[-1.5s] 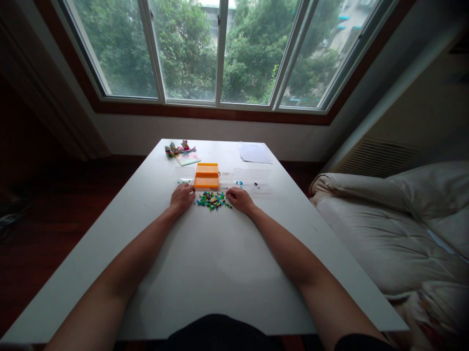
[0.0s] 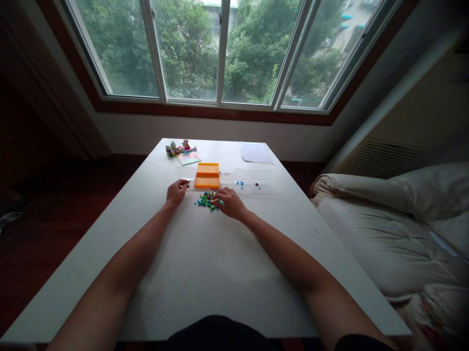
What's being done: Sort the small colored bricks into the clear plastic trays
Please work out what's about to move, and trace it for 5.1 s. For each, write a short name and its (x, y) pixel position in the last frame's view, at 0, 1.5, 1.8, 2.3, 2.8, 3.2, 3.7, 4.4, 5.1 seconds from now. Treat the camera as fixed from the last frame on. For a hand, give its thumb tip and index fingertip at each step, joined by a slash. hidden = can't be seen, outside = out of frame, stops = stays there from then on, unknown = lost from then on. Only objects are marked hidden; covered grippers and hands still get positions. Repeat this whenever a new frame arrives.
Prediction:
small green brick: hidden hidden hidden hidden hidden hidden (199, 193) (189, 181) hidden
left hand: (187, 185)/(189, 183) (199, 194)/(203, 193) (200, 196)/(204, 195) (201, 196)/(205, 196) (201, 197)/(206, 196) (197, 194)/(201, 195) (200, 196)/(201, 195) (189, 184)/(190, 181) (187, 184)/(186, 177)
right hand: (214, 202)/(213, 201) (209, 207)/(203, 207) (240, 182)/(236, 179) (247, 182)/(244, 177) (231, 189)/(227, 189) (230, 191)/(226, 191) (230, 191)/(225, 192) (229, 192)/(225, 192) (229, 196)/(225, 196)

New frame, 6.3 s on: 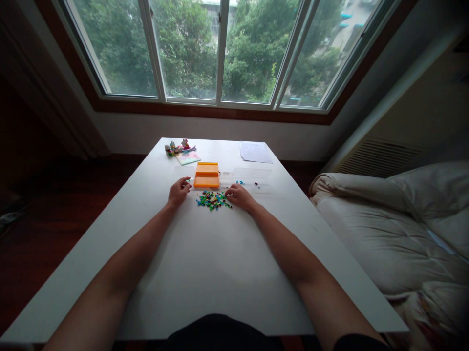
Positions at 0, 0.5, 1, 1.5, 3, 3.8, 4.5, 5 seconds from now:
small dark brown brick: (231, 207) (231, 207) (231, 207) (231, 207) (256, 179) (263, 184) stops
small blue brick: (226, 195) (237, 183) hidden hidden hidden hidden hidden hidden
left hand: (190, 185)/(191, 179) (192, 187)/(194, 182) (195, 191)/(199, 187) (197, 192)/(200, 190) stops
right hand: (229, 197)/(226, 197) (239, 184)/(237, 183) (238, 188)/(234, 186) (236, 197)/(234, 197) (256, 180)/(255, 180) (228, 206)/(226, 205) (230, 181)/(229, 180) (210, 195)/(207, 196)

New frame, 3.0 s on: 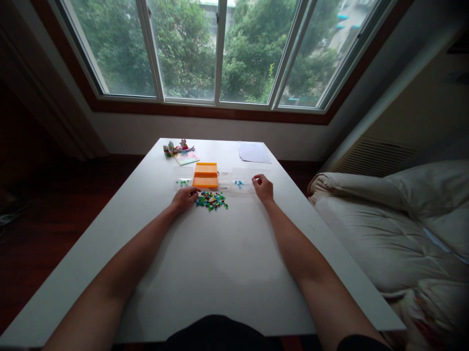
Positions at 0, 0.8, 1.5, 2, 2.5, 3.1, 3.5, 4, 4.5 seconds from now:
small red brick: hidden hidden hidden hidden hidden hidden (205, 193) (213, 185) (223, 180)
right hand: (255, 180)/(254, 180) (226, 206)/(225, 205) (229, 181)/(228, 180) (208, 195)/(206, 196) (208, 198)/(206, 198) (204, 199)/(205, 198) (204, 196)/(206, 196) (213, 187)/(215, 188) (225, 180)/(225, 181)

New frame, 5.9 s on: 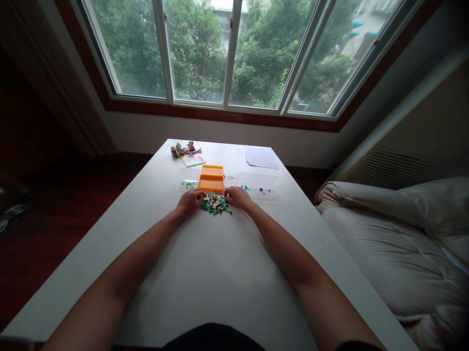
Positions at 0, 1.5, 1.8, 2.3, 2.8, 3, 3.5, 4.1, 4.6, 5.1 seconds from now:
small blue brick: hidden hidden (223, 195) (240, 187) (242, 188) (242, 188) hidden hidden hidden hidden
small dark red brick: hidden hidden hidden hidden (260, 185) (255, 185) (234, 190) hidden hidden hidden
left hand: (203, 198)/(206, 198) (202, 197)/(205, 197) (202, 197)/(205, 197) (202, 197)/(206, 197) (202, 196)/(208, 194) (203, 198)/(211, 195) (204, 198)/(209, 196) (202, 203)/(201, 204) (203, 208)/(204, 206) (205, 201)/(206, 200)
right hand: (226, 198)/(226, 198) (226, 198)/(224, 199) (224, 198)/(224, 199) (240, 187)/(239, 188) (259, 184)/(257, 184) (253, 185)/(252, 184) (236, 194)/(233, 194) (232, 199)/(228, 199) (231, 200)/(226, 200) (225, 203)/(223, 203)

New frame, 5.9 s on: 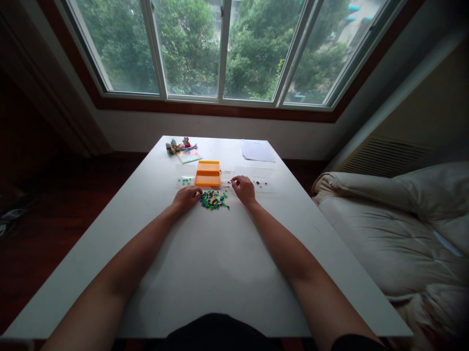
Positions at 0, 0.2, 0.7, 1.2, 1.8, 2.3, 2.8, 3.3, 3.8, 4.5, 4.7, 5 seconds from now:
small green brick: (199, 193) (199, 193) (198, 189) (187, 180) hidden hidden hidden hidden hidden hidden hidden hidden
small blue brick: hidden hidden hidden hidden hidden hidden hidden (224, 194) (239, 181) (240, 182) hidden hidden
left hand: (200, 195)/(201, 195) (201, 196)/(201, 195) (198, 192)/(200, 192) (188, 182)/(187, 179) (189, 185)/(191, 179) (196, 190)/(199, 189) stops
right hand: (234, 182)/(233, 183) (244, 178)/(242, 178) (239, 181)/(236, 180) (232, 186)/(230, 186) (231, 190)/(228, 190) (229, 196)/(226, 197) (227, 197)/(226, 197) (226, 197)/(225, 197) (242, 180)/(240, 179) (225, 193)/(218, 191) stops

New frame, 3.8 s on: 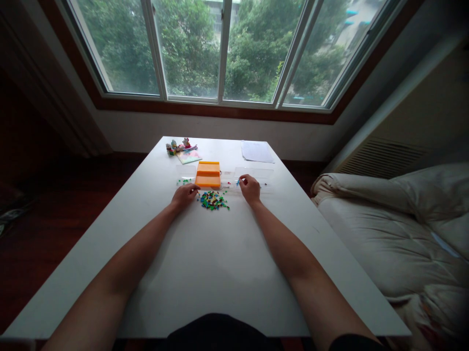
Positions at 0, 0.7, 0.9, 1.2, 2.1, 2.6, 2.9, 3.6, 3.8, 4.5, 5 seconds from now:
right hand: (242, 180)/(240, 180) (225, 193)/(218, 191) (225, 194)/(218, 193) (224, 194)/(220, 192) (225, 193)/(224, 192) (227, 189)/(226, 191) (227, 193)/(226, 193) (226, 194)/(225, 195) (237, 183)/(235, 184) (241, 180)/(239, 179) (213, 198)/(211, 199)

